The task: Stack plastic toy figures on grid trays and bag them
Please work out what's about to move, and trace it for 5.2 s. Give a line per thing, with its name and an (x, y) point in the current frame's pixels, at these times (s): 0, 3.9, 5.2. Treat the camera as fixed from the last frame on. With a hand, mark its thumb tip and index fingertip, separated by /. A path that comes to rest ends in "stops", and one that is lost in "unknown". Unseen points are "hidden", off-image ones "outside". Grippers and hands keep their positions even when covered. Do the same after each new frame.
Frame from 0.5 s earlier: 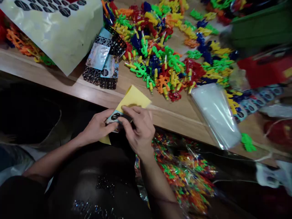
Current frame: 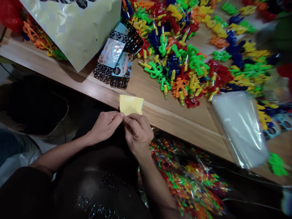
light blue printed label: hidden (96, 126) (99, 110)
left hand: (123, 114)/(118, 126) (44, 114)/(34, 112) (86, 98)/(103, 103)
right hand: (126, 120)/(121, 119) (100, 127)/(97, 126) (100, 105)/(110, 104)

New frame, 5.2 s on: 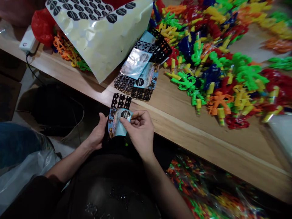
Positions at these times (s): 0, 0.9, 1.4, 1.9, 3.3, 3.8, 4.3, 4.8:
light blue printed label: (119, 122) (122, 120) (186, 92) (207, 91) hidden hidden hidden hidden
black grid tray: (120, 111) (124, 113) (192, 94) (210, 96) (165, 106) stops
pile of colorful toy figures: (214, 61) (214, 61) (214, 61) (214, 61) (192, 44) (182, 61) (214, 41) (212, 54)
green toy figure: hidden hidden hidden hidden hidden hidden (191, 91) (187, 98)
right hand: (121, 118)/(132, 117) (140, 113)/(130, 118) (225, 114)/(178, 105) (249, 114)/(199, 107) (135, 11)/(132, 3) (171, 40)/(162, 39) (207, 65)/(194, 69) (189, 104)/(182, 101)

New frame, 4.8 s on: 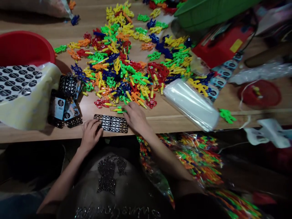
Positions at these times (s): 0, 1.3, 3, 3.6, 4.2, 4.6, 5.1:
black grid tray: (111, 123) (115, 130) stops
green toy figure: (120, 109) (106, 123) (98, 134) stops
green toy figure: hidden hidden (125, 105) (111, 114) (98, 122) (101, 124) (97, 126)
blue toy figure: hidden (124, 91) (124, 91) (124, 91) (124, 91) (124, 91) (109, 126)
left hand: (102, 128)/(102, 122) (101, 135)/(97, 117) (97, 124)/(101, 114) (97, 122)/(97, 110) (98, 124)/(100, 110) (97, 121)/(98, 108) (98, 120)/(102, 109)
right hand: (123, 112)/(120, 110) (101, 130)/(98, 124) (100, 124)/(93, 120) (112, 119)/(107, 112) (98, 121)/(91, 117) (128, 94)/(128, 90) (105, 131)/(102, 122)

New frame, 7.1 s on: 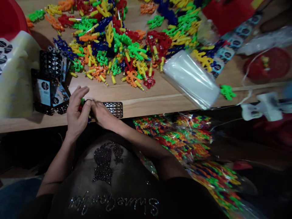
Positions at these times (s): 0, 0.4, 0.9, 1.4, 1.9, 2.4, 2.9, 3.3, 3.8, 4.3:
blue toy figure: (92, 105) (87, 114) hidden hidden hidden hidden hidden hidden hidden hidden
orange toy figure: (132, 78) (131, 79) (93, 97) (89, 100) (83, 105) hidden hidden hidden hidden hidden
orange toy figure: (99, 73) (99, 73) (99, 73) (99, 73) (95, 80) (98, 113) (91, 117) hidden (93, 113) hidden
orange toy figure: hidden hidden hidden hidden hidden (100, 76) (100, 76) (100, 75) (93, 102) hidden
left hand: (91, 103)/(90, 89) (88, 102)/(92, 94) (89, 104)/(89, 88) (91, 104)/(97, 98) (89, 104)/(94, 96) (89, 105)/(95, 95) (96, 110)/(97, 96) (92, 106)/(95, 96) (87, 104)/(92, 90) (95, 105)/(100, 103)
right hand: (94, 112)/(83, 105) (137, 87)/(139, 81) (95, 106)/(87, 99) (90, 83)/(83, 76) (101, 94)/(102, 85) (101, 118)/(94, 111) (97, 119)/(91, 116) (107, 81)/(106, 76) (97, 108)/(90, 105) (100, 104)/(91, 102)

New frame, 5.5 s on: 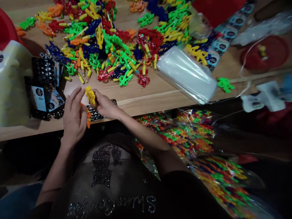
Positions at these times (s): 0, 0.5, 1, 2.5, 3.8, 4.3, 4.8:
orange toy figure: (87, 116) (89, 125) (88, 124) hidden hidden hidden hidden
yellow toy figure: (90, 96) (88, 101) (85, 109) hidden hidden (88, 115) hidden
red toy figure: (105, 75) (105, 75) (105, 75) (98, 115) (91, 126) stops
green toy figure: hidden hidden hidden (124, 64) (124, 64) (103, 85) (89, 110)
left hand: (83, 107)/(86, 89) (90, 109)/(95, 94) (86, 108)/(89, 94) (91, 108)/(96, 95) (94, 113)/(94, 117) (88, 109)/(92, 97) (92, 109)/(94, 97)
right hand: (93, 105)/(86, 97) (88, 109)/(82, 105) (118, 64)/(111, 65) (99, 117)/(97, 119) (120, 78)/(117, 79) (106, 97)/(100, 88) (94, 115)/(86, 113)

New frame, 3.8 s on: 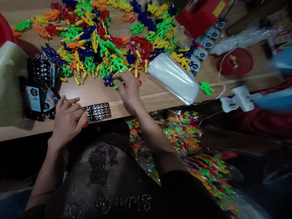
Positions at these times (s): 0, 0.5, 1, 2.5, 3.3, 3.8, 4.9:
green toy figure: hidden hidden hidden hidden hidden (57, 109) (63, 122)
red toy figure: (85, 123) (85, 122) (84, 122) (84, 125) (80, 127) hidden hidden
green toy figure: (119, 67) (98, 87) (84, 111) hidden hidden hidden hidden
blue toy figure: (109, 80) (109, 80) (109, 80) (109, 80) (89, 112) hidden hidden
left hand: (88, 112)/(89, 117) (83, 109)/(87, 97) (86, 109)/(88, 98) (85, 108)/(87, 99) (81, 107)/(85, 97) (90, 112)/(89, 103) (92, 117)/(89, 112)
right hand: (113, 81)/(111, 81) (101, 98)/(95, 90) (89, 116)/(81, 113) (94, 97)/(87, 95) (93, 119)/(85, 112) (90, 123)/(83, 121) (118, 74)/(123, 65)

